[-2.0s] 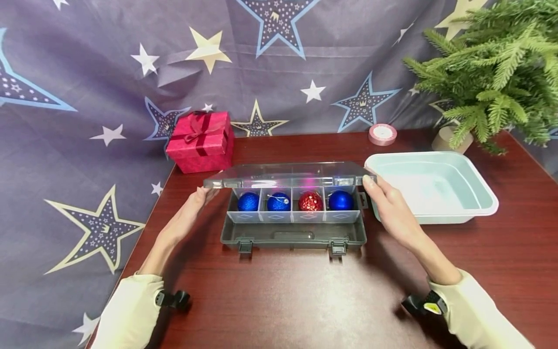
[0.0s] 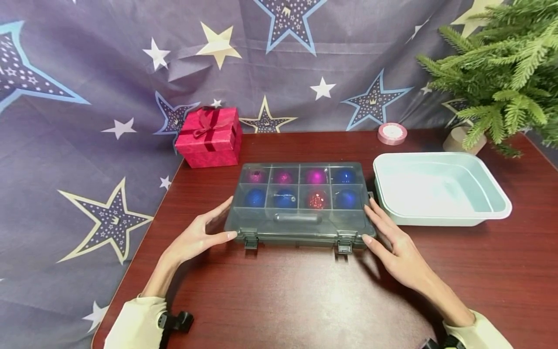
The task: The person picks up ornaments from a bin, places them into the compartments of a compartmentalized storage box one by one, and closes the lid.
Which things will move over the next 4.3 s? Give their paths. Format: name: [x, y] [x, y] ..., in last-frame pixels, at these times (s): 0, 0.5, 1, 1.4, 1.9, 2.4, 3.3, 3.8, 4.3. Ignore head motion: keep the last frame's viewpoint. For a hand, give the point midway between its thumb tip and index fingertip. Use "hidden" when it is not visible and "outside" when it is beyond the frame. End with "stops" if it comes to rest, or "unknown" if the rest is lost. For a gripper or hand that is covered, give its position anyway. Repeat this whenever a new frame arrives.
left hand: [231, 215] [232, 216] [232, 218] [231, 220] [232, 223] [235, 227] [234, 223] stops
right hand: [358, 221] [357, 222] [357, 225] [357, 225] [355, 228] [352, 232] [348, 225] stops

